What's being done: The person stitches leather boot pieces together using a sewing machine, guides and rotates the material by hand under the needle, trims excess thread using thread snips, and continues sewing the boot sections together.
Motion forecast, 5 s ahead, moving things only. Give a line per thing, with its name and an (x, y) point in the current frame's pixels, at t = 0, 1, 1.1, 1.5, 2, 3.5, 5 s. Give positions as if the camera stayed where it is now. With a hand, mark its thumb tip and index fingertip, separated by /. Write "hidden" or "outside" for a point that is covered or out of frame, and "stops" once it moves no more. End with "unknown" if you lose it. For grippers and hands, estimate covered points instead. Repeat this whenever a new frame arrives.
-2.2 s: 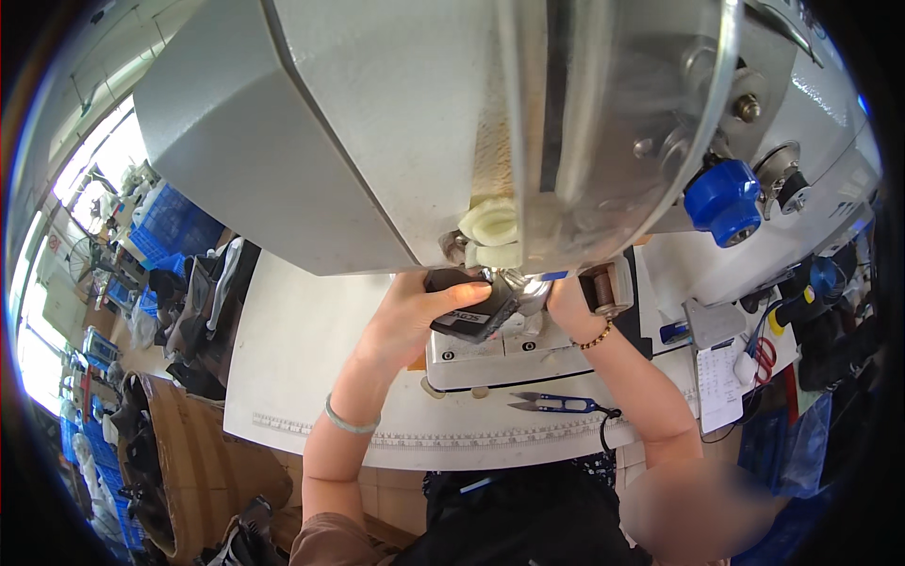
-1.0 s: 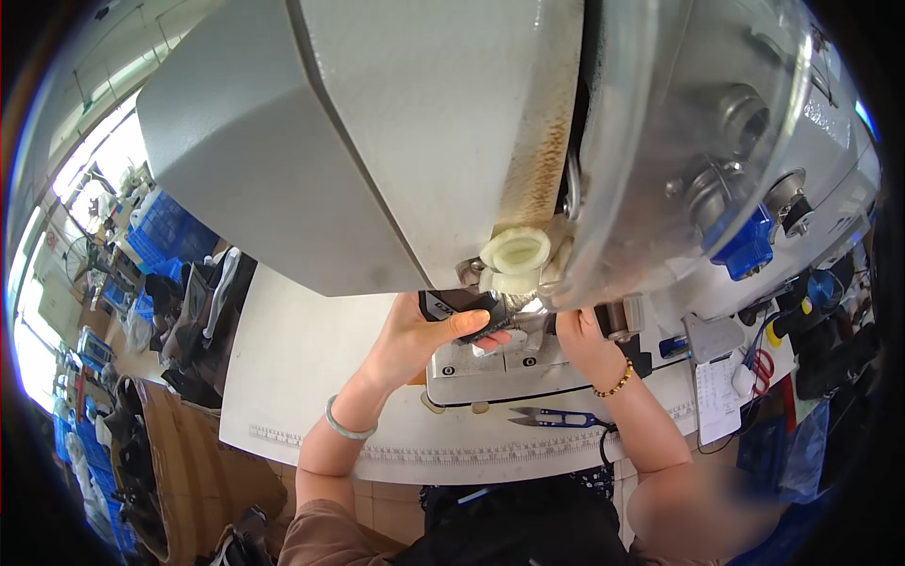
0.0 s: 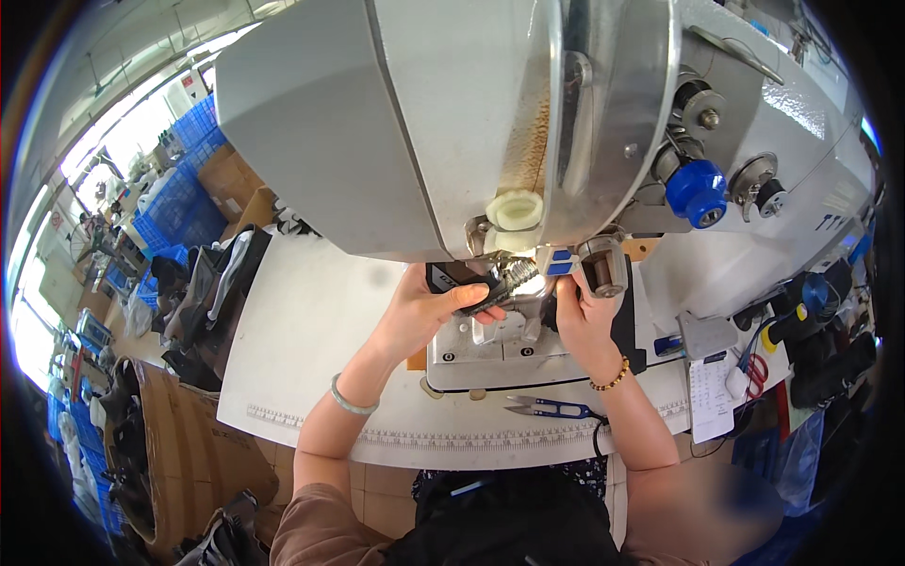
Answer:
left hand: (484, 283)/(488, 275) (481, 283)/(489, 278) (478, 284)/(487, 279) (472, 284)/(480, 273) (469, 286)/(476, 276) (477, 278)/(469, 260) (474, 284)/(469, 264)
right hand: (565, 277)/(558, 271) (579, 276)/(578, 286) (594, 281)/(587, 289) (570, 298)/(565, 285) (563, 288)/(552, 262) (566, 280)/(564, 259) (564, 279)/(552, 263)

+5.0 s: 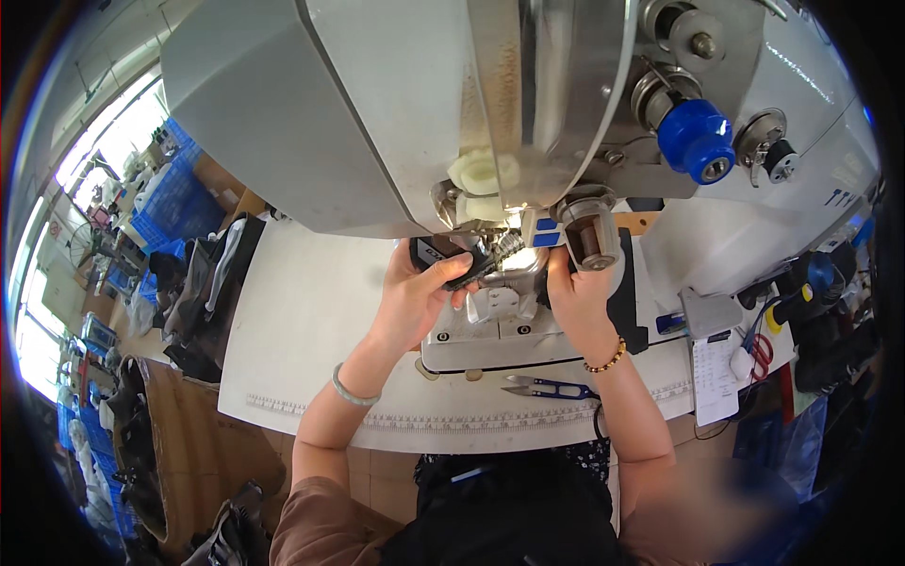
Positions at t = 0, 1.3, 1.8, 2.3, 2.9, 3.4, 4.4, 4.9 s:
brown and black leather boot upper: (450, 258) (452, 254) (455, 249) (453, 251) (462, 256) (450, 248) (371, 299) (379, 283)
blue thread snips: (552, 388) (552, 388) (552, 388) (552, 388) (552, 388) (552, 388) (576, 280) (543, 270)
left hand: (463, 259)/(458, 239) (460, 248)/(462, 241) (461, 242)/(468, 237) (460, 247)/(462, 232) (458, 255)/(464, 251) (430, 211)/(449, 213) (463, 272)/(474, 267) (458, 273)/(463, 258)
right hand: (559, 252)/(545, 235) (562, 256)/(557, 247) (545, 260)/(542, 233) (549, 255)/(551, 247) (566, 264)/(553, 246) (566, 248)/(548, 227) (572, 296)/(581, 255) (538, 291)/(555, 262)

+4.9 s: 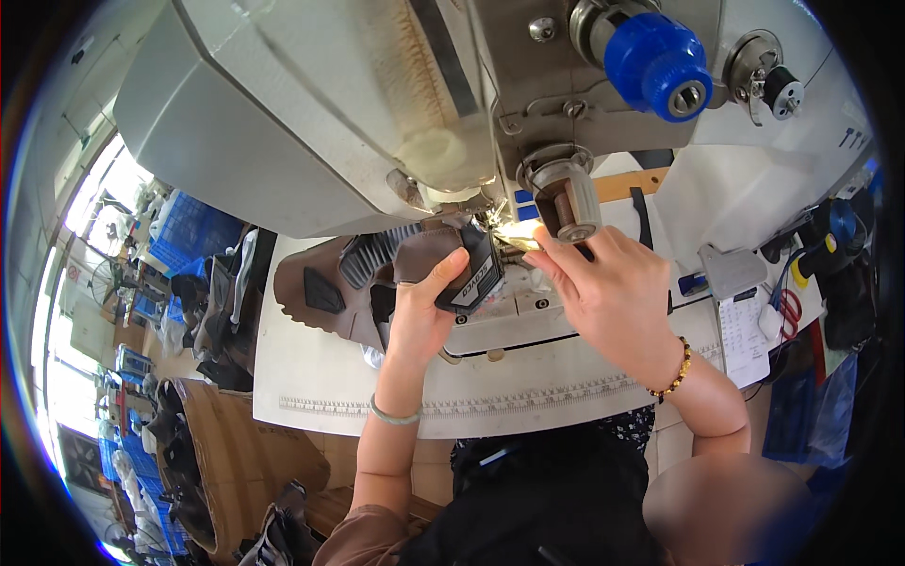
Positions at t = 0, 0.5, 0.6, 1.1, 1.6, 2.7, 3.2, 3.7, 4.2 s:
brown and black leather boot upper: (382, 276) (362, 279) (356, 285) (354, 291) (361, 289) (361, 282) (356, 275) (358, 280) (380, 338)
blue thread snips: (544, 243) (526, 244) (537, 250) (569, 314) (526, 327) (520, 309) (532, 351) (562, 350) (573, 356)
left hand: (460, 256)/(465, 240) (466, 251)/(461, 240) (476, 262)/(470, 256) (471, 262)/(466, 247) (470, 257)/(466, 244) (460, 243)/(464, 232) (454, 233)/(465, 228) (440, 232)/(454, 225) (440, 278)/(467, 276)
right hand: (542, 266)/(556, 234) (527, 270)/(540, 239) (544, 274)/(558, 251) (561, 287)/(580, 286) (531, 285)/(502, 270) (523, 292)/(500, 265) (531, 320)/(523, 292) (532, 352)/(548, 329) (467, 283)/(480, 305)

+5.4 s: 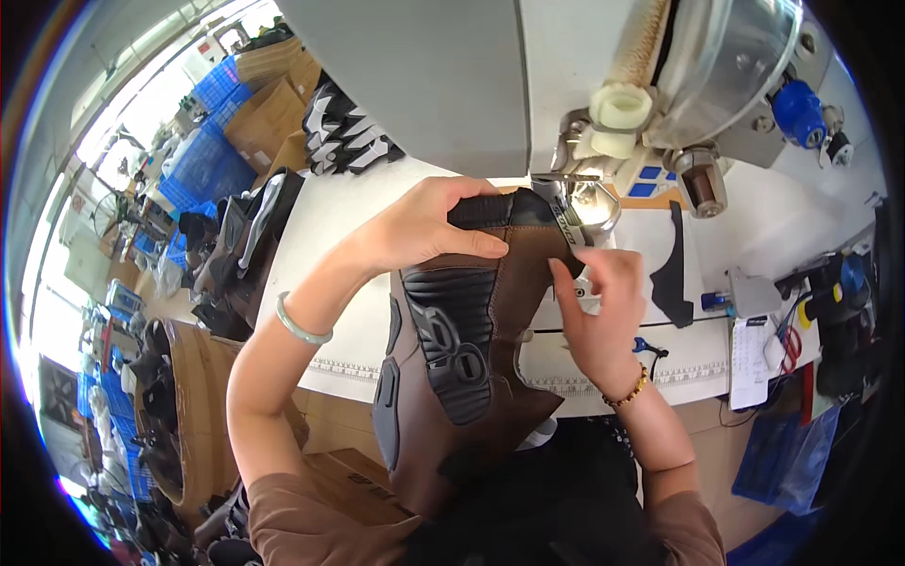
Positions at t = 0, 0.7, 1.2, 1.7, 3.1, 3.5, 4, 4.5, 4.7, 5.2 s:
brown and black leather boot upper: (464, 340) (477, 344) (474, 339) (455, 352) (437, 315) (439, 313) (435, 315) (467, 345) (479, 351) (503, 357)
left hand: (506, 251)/(504, 220) (501, 253)/(507, 217) (508, 263)/(506, 211) (540, 248)/(542, 218) unknown
right hand: (566, 266)/(565, 250) (545, 292)/(537, 240) (578, 308)/(564, 273) (584, 273)/(568, 247) (566, 258)/(557, 237) (567, 256)/(558, 229) (482, 368)/(498, 326) (497, 366)/(519, 370) (519, 364)/(540, 368) (543, 361)/(572, 369)

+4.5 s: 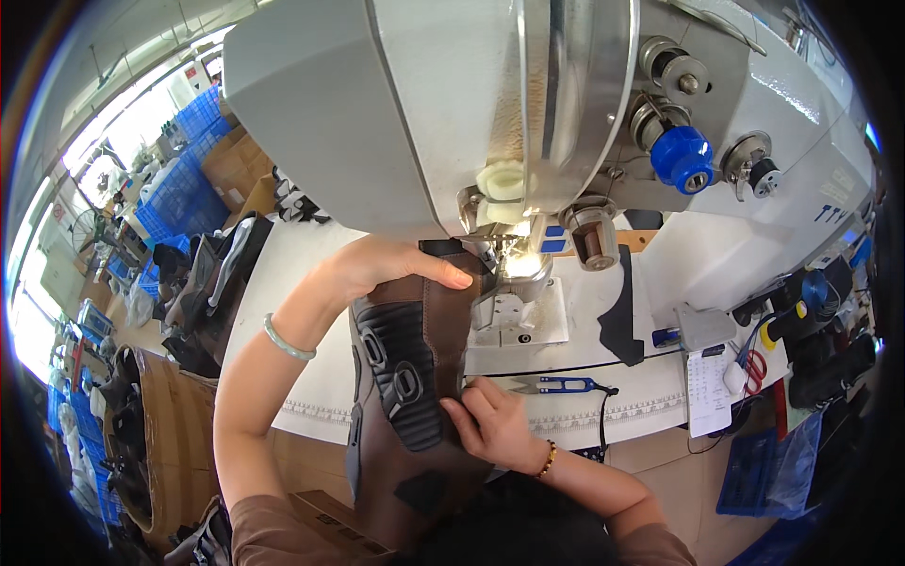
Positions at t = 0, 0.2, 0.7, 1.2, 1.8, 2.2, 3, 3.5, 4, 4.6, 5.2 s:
brown and black leather boot upper: (413, 385) (424, 390) (447, 396) (450, 386) (513, 393) (539, 375) (526, 366) (492, 381) (472, 381) (462, 367) (482, 356)
left hand: (468, 284)/(480, 250) (472, 280)/(480, 242) (464, 283)/(477, 249) (452, 267)/(462, 257) (467, 276)/(477, 273) (481, 288)/(487, 283) (437, 276)/(423, 254) (479, 382)/(439, 320) (415, 364)/(395, 317) (409, 331)/(395, 289) (426, 321)/(402, 285)
right hand: (444, 405)/(466, 409) (465, 403)/(486, 406) (487, 400)/(516, 407) (490, 386)/(516, 394) (544, 369)/(572, 366) (574, 350)/(607, 342) (560, 342)/(581, 345) (532, 352)/(551, 364) (510, 359)/(520, 367) (501, 336)/(516, 346) (514, 316)/(529, 318)

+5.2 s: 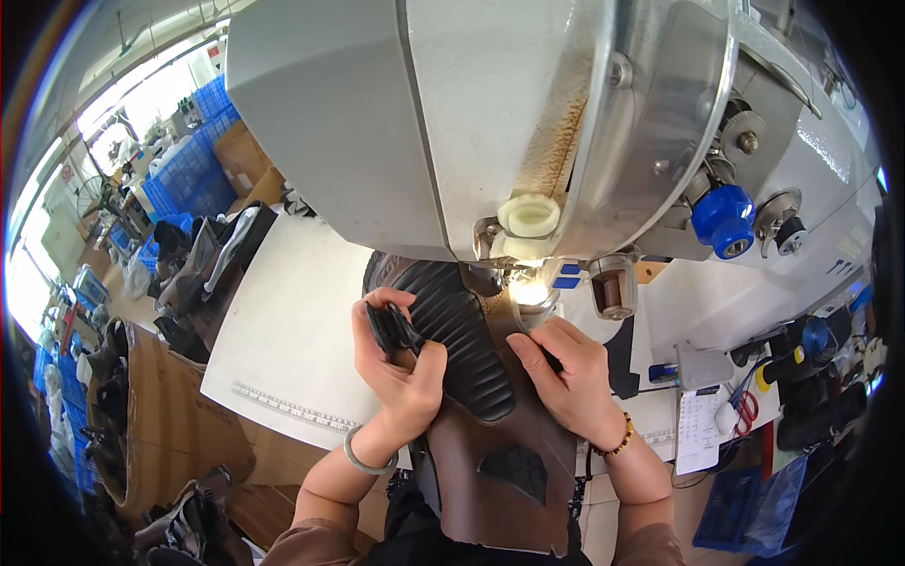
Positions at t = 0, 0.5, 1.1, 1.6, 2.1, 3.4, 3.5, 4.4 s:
brown and black leather boot upper: (478, 382) (479, 385) (463, 384) (459, 382) (456, 373) (408, 350) (424, 343) (407, 335)
left hand: (425, 342)/(404, 302) (427, 333)/(405, 290) (404, 305)/(383, 255) (402, 296)/(375, 246) (400, 278)/(386, 245) (321, 203)/(313, 182) (253, 244)/(230, 204) (477, 369)/(509, 315)
right hand: (514, 345)/(529, 348) (522, 344)/(533, 344) (508, 340)/(518, 341) (524, 358)/(532, 367) (522, 351)/(524, 357) (501, 349)/(495, 352) (522, 343)/(514, 344) (557, 239)/(530, 239)

